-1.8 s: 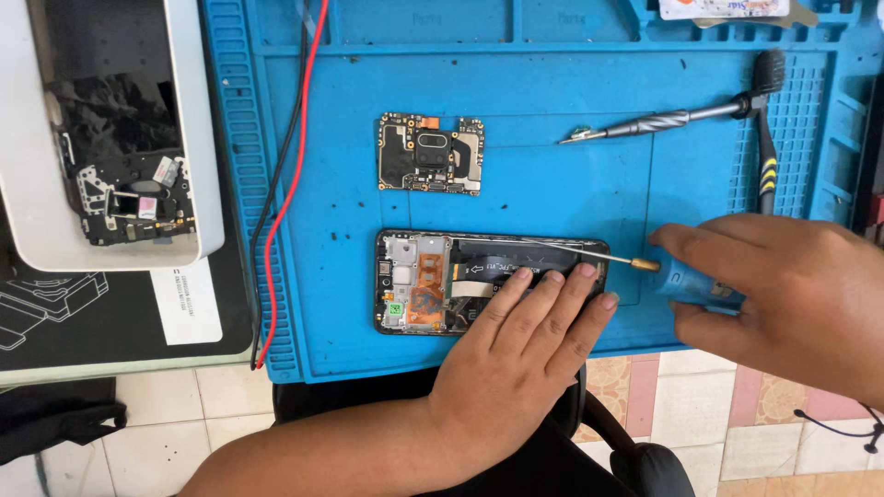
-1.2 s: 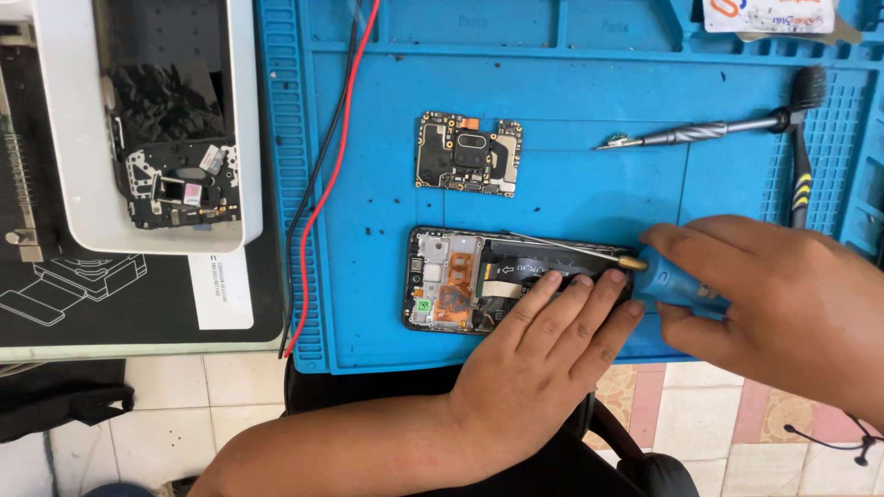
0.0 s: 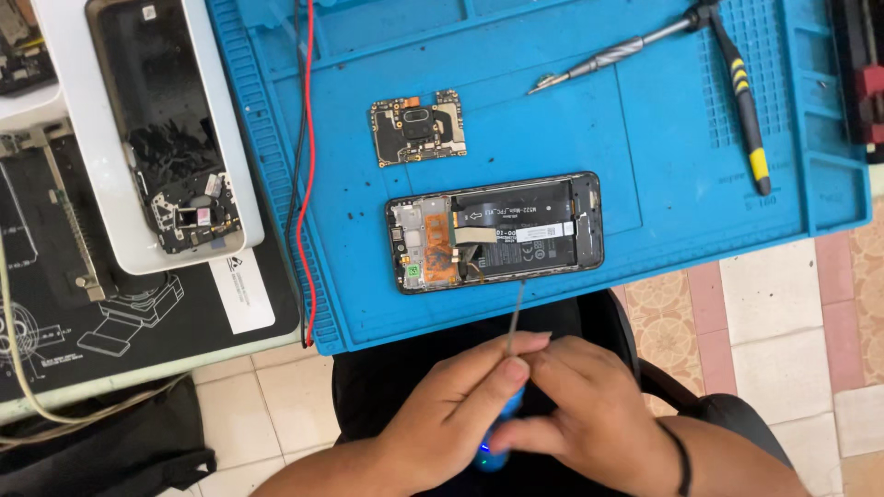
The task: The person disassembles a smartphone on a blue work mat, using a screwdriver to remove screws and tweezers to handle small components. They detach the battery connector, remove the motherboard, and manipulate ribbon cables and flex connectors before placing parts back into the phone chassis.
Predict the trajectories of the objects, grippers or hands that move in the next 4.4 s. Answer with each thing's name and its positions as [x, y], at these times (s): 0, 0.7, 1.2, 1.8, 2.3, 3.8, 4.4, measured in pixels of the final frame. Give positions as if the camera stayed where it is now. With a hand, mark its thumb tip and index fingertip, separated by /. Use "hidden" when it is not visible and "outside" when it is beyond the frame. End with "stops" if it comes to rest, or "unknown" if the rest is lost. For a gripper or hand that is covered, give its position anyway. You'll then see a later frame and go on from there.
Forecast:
blue electric rotary tool with thin metal rod: [501, 418] [451, 420] [371, 400] [344, 432] [350, 427] [221, 359] [231, 346]
left hand: [518, 367]/[545, 342] [479, 432]/[467, 436] [373, 410]/[373, 422] [364, 375]/[381, 387] [371, 372]/[391, 382] [132, 310]/[173, 300] [159, 288]/[191, 281]
right hand: [493, 439]/[513, 364] [560, 414]/[560, 403] [656, 318]/[668, 305] [527, 170]/[534, 158] [382, 203]/[358, 182] [412, 282]/[410, 200] [388, 283]/[397, 176]

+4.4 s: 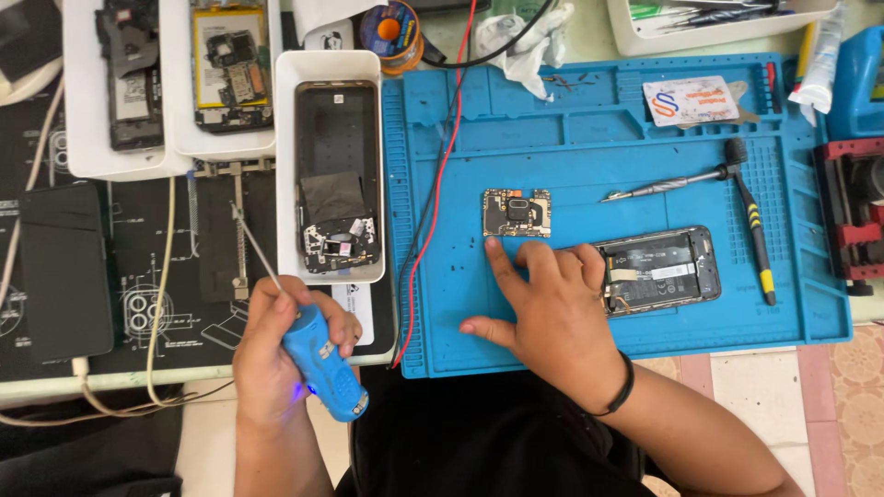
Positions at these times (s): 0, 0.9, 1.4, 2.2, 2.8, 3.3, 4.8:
blue electric rotary tool with thin metal rod: [322, 360] [326, 359] [322, 354] [340, 353] [331, 358] [331, 235] outside
left hand: [279, 299]/[301, 297] [288, 297]/[308, 297] [279, 286]/[301, 287] [310, 280]/[330, 286] [286, 295]/[307, 293] [344, 156]/[302, 101] outside
right hand: [465, 329]/[491, 243] [444, 348]/[461, 239] [531, 324]/[526, 332] [425, 250]/[424, 242] [460, 257]/[461, 234] [477, 314]/[472, 282] [495, 306]/[488, 251]

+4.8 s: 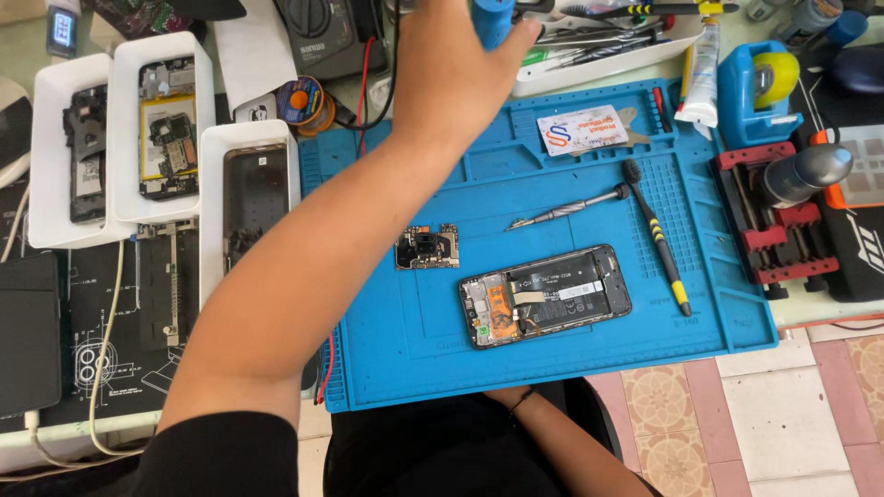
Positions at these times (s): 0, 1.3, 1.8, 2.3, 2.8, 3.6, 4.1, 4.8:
opened smartphone chassis with battery: [544, 297] [545, 302] [551, 302] [547, 299] [475, 278] [482, 334] stops
black loudspeaker module: [615, 280] hidden hidden hidden hidden [559, 317] [554, 331] [562, 353]
left hand: [539, 27]/outside [460, 339]/[449, 295] [474, 311]/[493, 254] [380, 293]/[362, 271] [493, 325]/[504, 306] [467, 393]/[438, 303] [458, 386]/[426, 294] [458, 385]/[421, 293]
right hand: [436, 341]/[433, 288] [580, 342]/[565, 247] [573, 347]/[555, 251] [569, 343]/[569, 251] [487, 337]/[531, 256] [574, 262]/[559, 216] [573, 319]/[545, 299] [574, 309]/[546, 310]

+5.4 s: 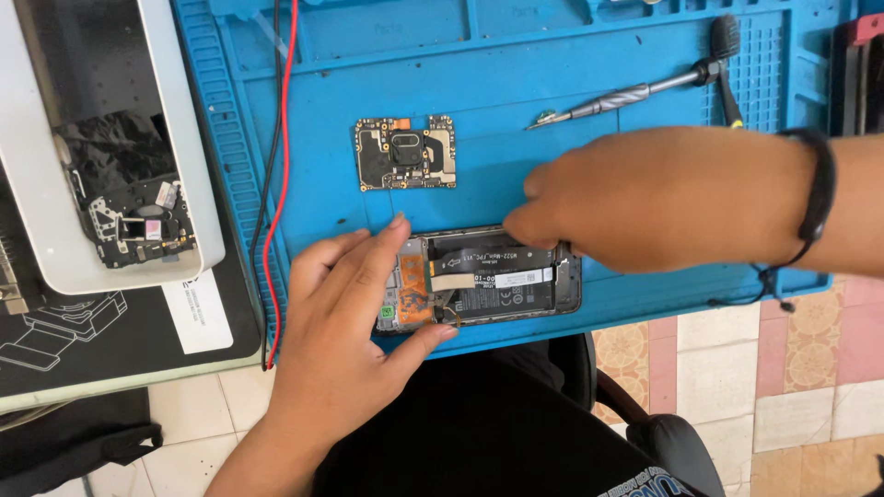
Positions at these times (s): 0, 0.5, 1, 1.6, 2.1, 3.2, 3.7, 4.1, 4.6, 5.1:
black loudspeaker module: [568, 280] [568, 282] [570, 275] [572, 270] [579, 271] [587, 273] [587, 262] [589, 259] [589, 240] [586, 237]
left hand: [446, 333]/[398, 222] [446, 331]/[409, 228] [447, 334]/[419, 234] [444, 333]/[416, 236] [446, 332]/[417, 237] [456, 337]/[431, 248] [464, 295]/[442, 274] [467, 301]/[432, 276] [479, 315]/[417, 232] [539, 271]/[533, 234]
right hand: [582, 245]/[542, 245] [564, 255]/[573, 238] [562, 249]/[575, 237] [576, 246]/[564, 231] [593, 244]/[574, 235] [607, 260]/[594, 234] [595, 243]/[585, 231] [586, 233]/[579, 226] [584, 233]/[584, 214] [592, 255]/[593, 209]

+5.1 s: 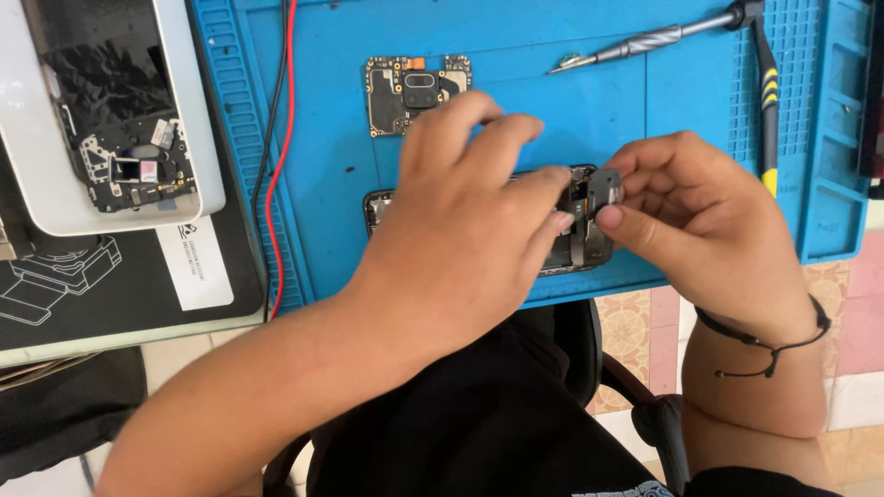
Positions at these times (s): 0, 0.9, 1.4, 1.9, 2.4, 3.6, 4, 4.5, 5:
opened smartphone chassis with battery: [497, 229] [483, 226] [489, 222] [495, 222] [494, 223] [508, 206] [492, 221] [471, 231] [471, 231]
black loudspeaker module: [604, 197] [613, 234] [635, 281] [645, 292] [718, 234] [672, 181] stops
left hand: [558, 223]/[553, 184] [570, 198]/[563, 196] [567, 206]/[557, 203] [558, 260]/[552, 199] [540, 259]/[552, 172] [479, 233]/[477, 167] [419, 280]/[392, 220] [367, 260]/[337, 239] [242, 272]/[291, 240]
right hand: [611, 215]/[613, 166] [640, 238]/[643, 214] [680, 288]/[678, 296] [692, 303]/[693, 308] [731, 243]/[764, 208] [568, 283]/[603, 256] [564, 273]/[601, 244] [576, 247]/[610, 214] [383, 295]/[353, 165]

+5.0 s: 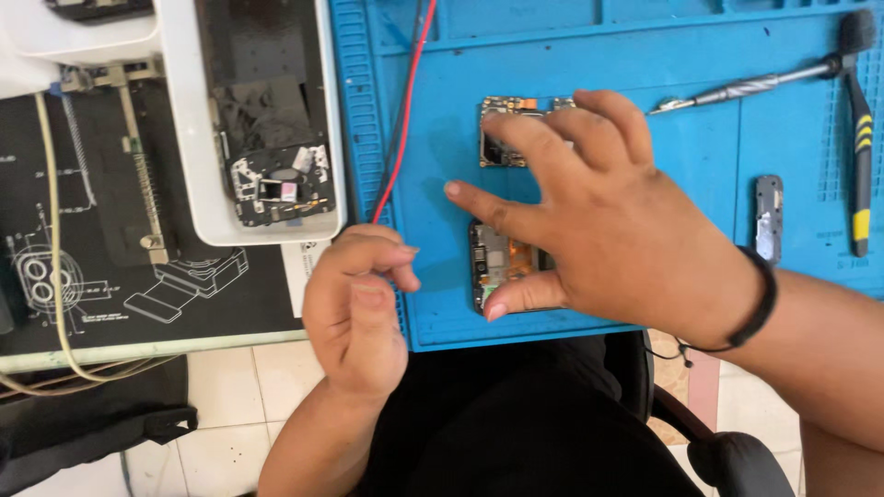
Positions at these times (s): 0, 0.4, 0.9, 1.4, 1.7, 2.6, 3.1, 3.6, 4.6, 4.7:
opened smartphone chassis with battery: [539, 260] [539, 260] [539, 260] [539, 260] [539, 260] [577, 260] [576, 257] [580, 255] [598, 258] [595, 258]
left hand: [367, 286]/[399, 258] [339, 273]/[397, 254] [401, 272]/[421, 262] [400, 269]/[416, 261] [382, 278]/[403, 264] [511, 305]/[480, 249] [513, 305]/[483, 249] [549, 289]/[536, 261] [600, 295]/[608, 240] [593, 295]/[601, 241]
right hand: [487, 314]/[465, 191] [529, 349]/[546, 327] [456, 267]/[467, 240] [454, 292]/[464, 256] [581, 464]/[539, 398] [661, 259]/[667, 237] [666, 262]/[679, 253] [699, 277]/[725, 261] [722, 242]/[733, 219] [685, 256]/[686, 226]

